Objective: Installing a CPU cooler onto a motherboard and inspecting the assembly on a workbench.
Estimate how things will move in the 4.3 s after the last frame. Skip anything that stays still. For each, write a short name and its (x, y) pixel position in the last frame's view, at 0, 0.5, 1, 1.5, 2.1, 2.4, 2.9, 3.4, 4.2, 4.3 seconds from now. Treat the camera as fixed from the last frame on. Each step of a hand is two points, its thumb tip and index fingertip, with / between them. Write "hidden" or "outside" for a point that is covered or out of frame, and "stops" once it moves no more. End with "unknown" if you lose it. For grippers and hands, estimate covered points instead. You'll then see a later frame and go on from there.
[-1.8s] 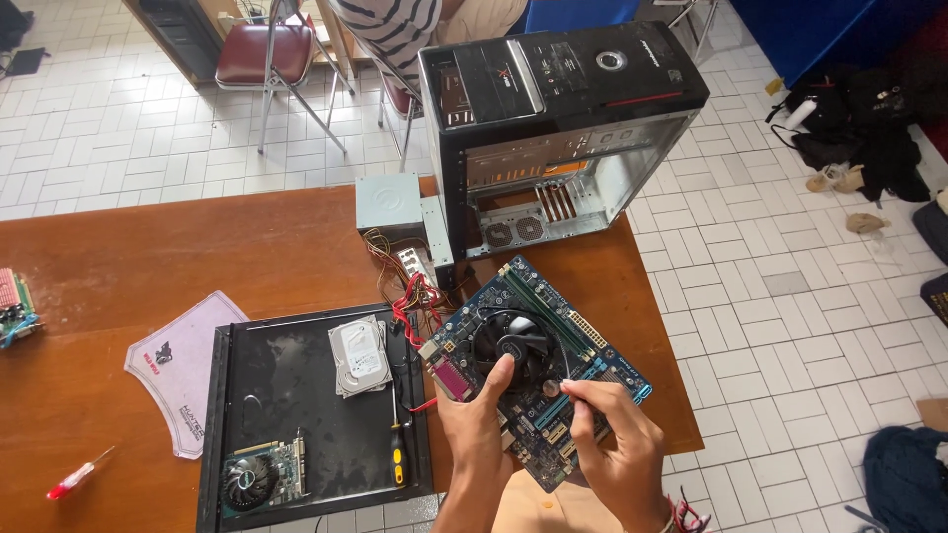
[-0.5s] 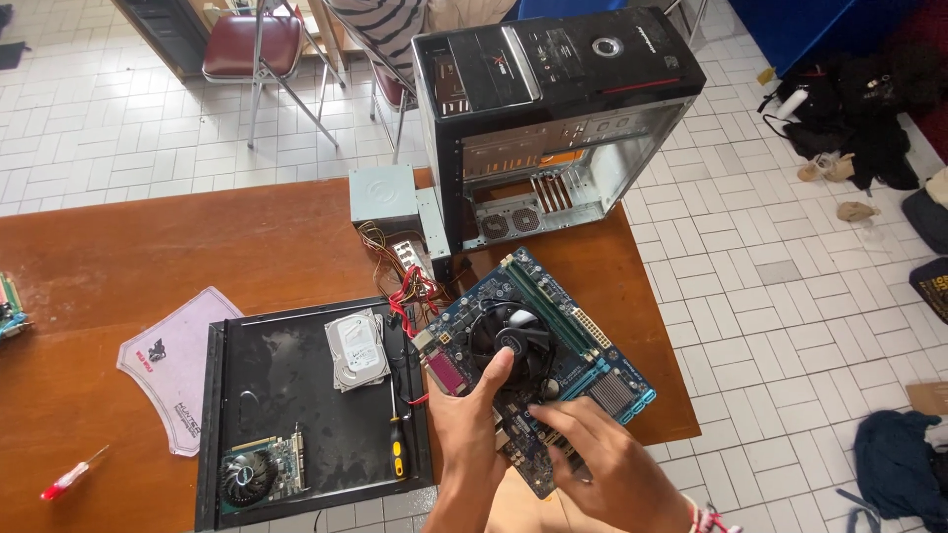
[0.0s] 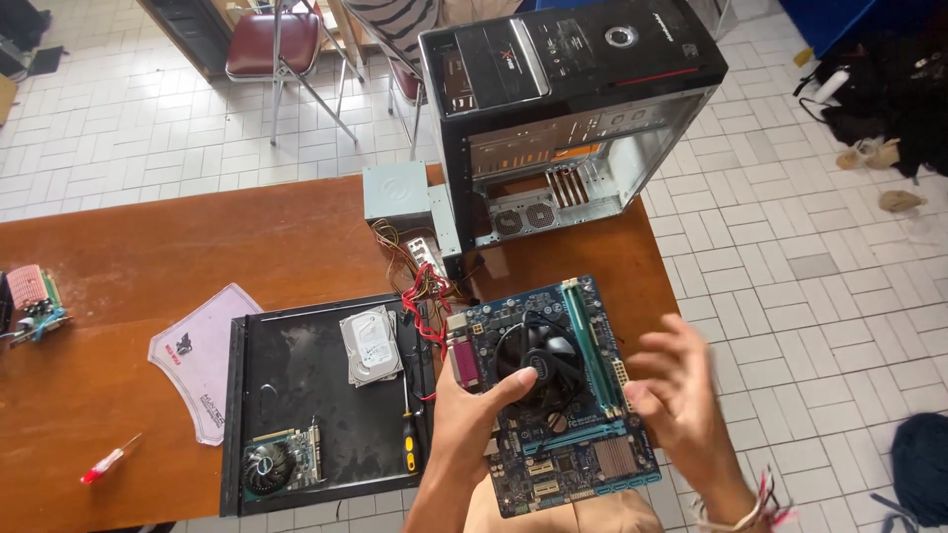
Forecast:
blue motherboard with black CPU cooler: (551, 395) (577, 387) (566, 366) (577, 370) (600, 372) (604, 372) (604, 371) (597, 364) stops
left hand: (532, 370)/(493, 337) (516, 381)/(482, 336) (505, 403)/(519, 396) (522, 374)/(518, 331) (553, 378)/(546, 329) (559, 379)/(557, 333) (560, 375)/(563, 331) (558, 369)/(553, 319) (565, 364)/(560, 324) (564, 364)/(561, 332)
right hand: (632, 394)/(645, 338) (603, 389)/(612, 342) (628, 359)/(652, 288) (601, 406)/(587, 388) (621, 399)/(611, 388) (622, 397)/(613, 381) (621, 387)/(612, 373) (605, 375)/(602, 365) (608, 368)/(598, 364) (612, 369)/(598, 363)

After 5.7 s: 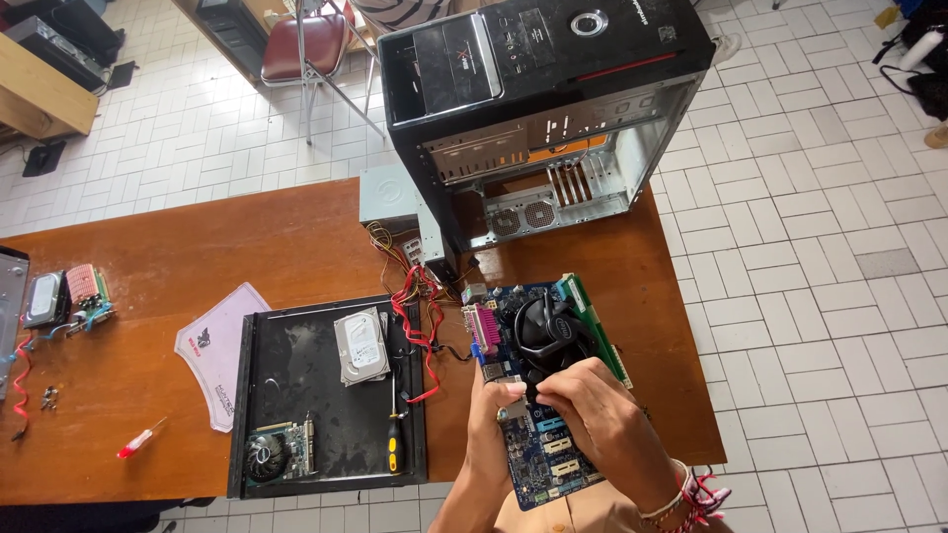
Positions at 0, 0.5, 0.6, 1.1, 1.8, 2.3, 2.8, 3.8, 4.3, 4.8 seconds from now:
left hand: (515, 384)/(516, 352) (513, 382)/(517, 352) (513, 382)/(517, 351) (518, 382)/(522, 349) (525, 378)/(532, 349) (525, 378)/(534, 347) (526, 373)/(533, 341) (521, 385)/(522, 351) (496, 403)/(506, 348) (499, 409)/(520, 363)
right hand: (545, 398)/(544, 390) (543, 398)/(541, 386) (544, 400)/(537, 387) (559, 398)/(538, 387) (571, 391)/(550, 384) (577, 386)/(553, 384) (558, 391)/(549, 381) (547, 411)/(539, 409) (547, 415)/(539, 401) (548, 420)/(535, 415)

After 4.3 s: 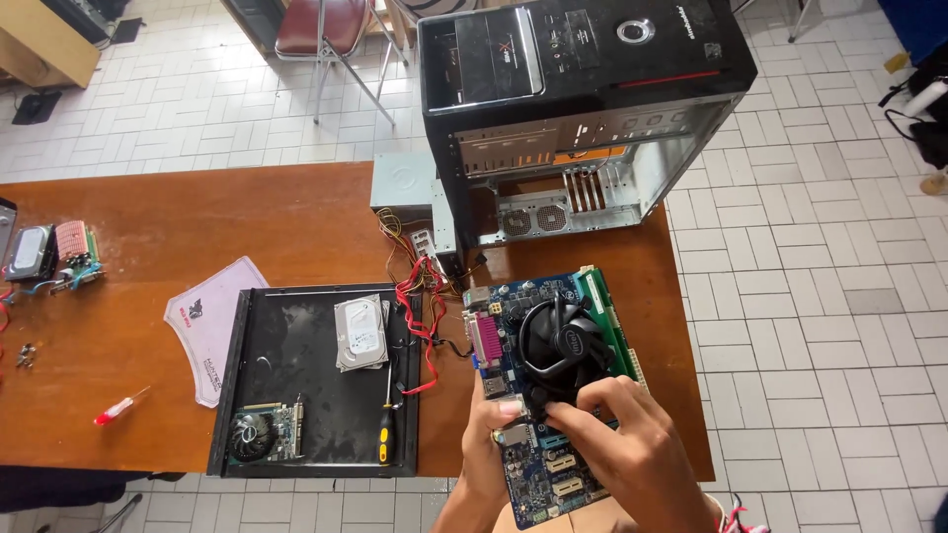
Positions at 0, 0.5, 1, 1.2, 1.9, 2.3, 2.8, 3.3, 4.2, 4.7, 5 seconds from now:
blue motherboard with black CPU cooler: (560, 394) (563, 405) (555, 404) (552, 414) (543, 418) (537, 423) (553, 454) (523, 483) (499, 406) (517, 418) (541, 409)
left hand: (507, 402)/(519, 348) (516, 409)/(539, 365) (507, 405)/(523, 361) (475, 427)/(495, 409) (525, 427)/(464, 360) (534, 425)/(467, 359) (559, 504)/(475, 418) (521, 522)/(449, 451) (495, 386)/(464, 353) (517, 395)/(487, 376) (535, 381)/(507, 372)
right hand: (562, 419)/(555, 405) (562, 424)/(549, 419) (551, 430)/(540, 419) (636, 409)/(634, 400) (567, 429)/(611, 375) (565, 447)/(628, 367) (583, 513)/(684, 386) (543, 519)/(610, 440) (518, 390)/(558, 360) (531, 401)/(564, 384) (549, 390)/(593, 377)

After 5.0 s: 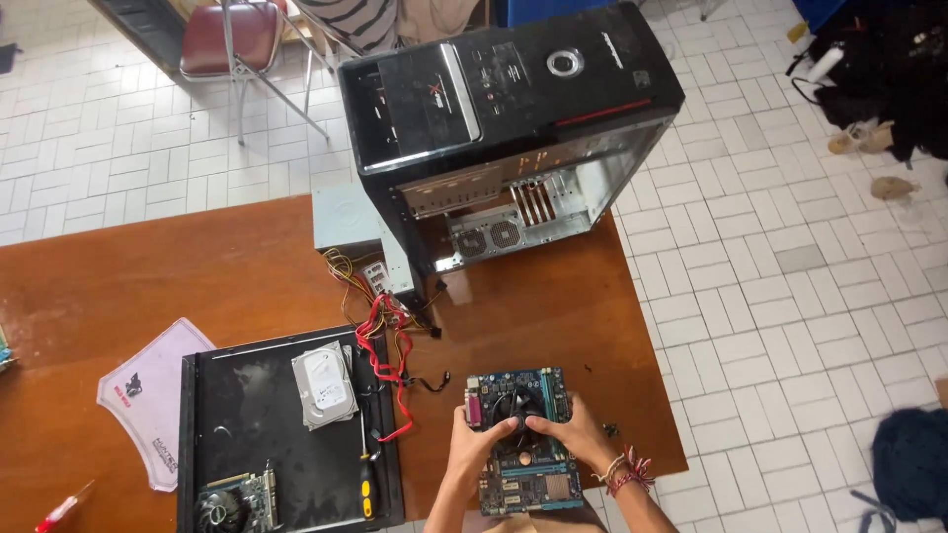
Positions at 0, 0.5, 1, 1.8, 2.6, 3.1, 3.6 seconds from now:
blue motherboard with black CPU cooler: (523, 441) (522, 446) (512, 423) stops
left hand: (513, 419)/(484, 409) (510, 428)/(482, 416) (508, 405)/(471, 393) (500, 404)/(458, 394) (500, 399)/(452, 391) (501, 400)/(454, 391) (507, 412)/(462, 396)
right hand: (528, 421)/(568, 394) (526, 431)/(565, 400) (517, 407)/(553, 381) (511, 404)/(540, 388) (512, 401)/(545, 384) (515, 401)/(547, 386) (522, 412)/(547, 400)

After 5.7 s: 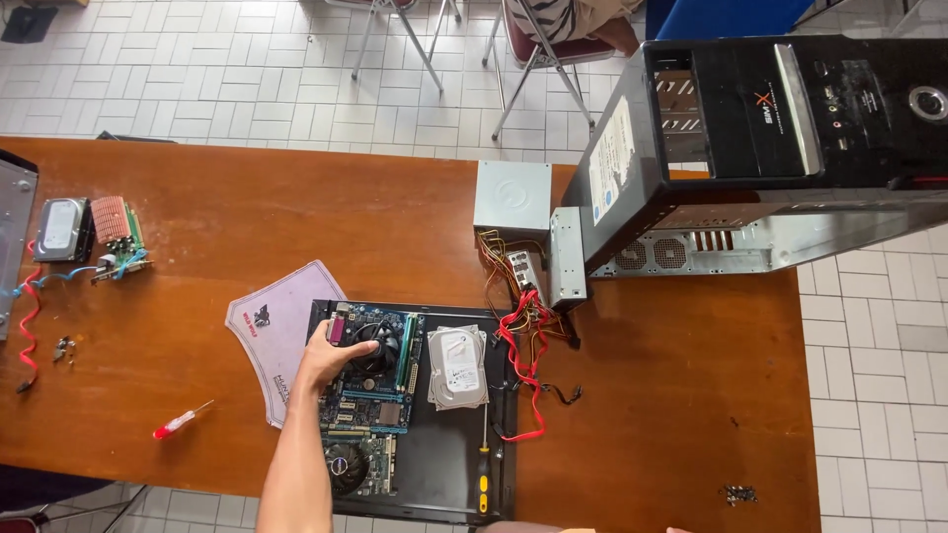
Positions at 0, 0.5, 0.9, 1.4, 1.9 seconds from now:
left hand: (376, 345)/(345, 322) (375, 341)/(341, 353) (371, 346)/(337, 333) (452, 397)/(422, 384) (443, 462)/(411, 454)

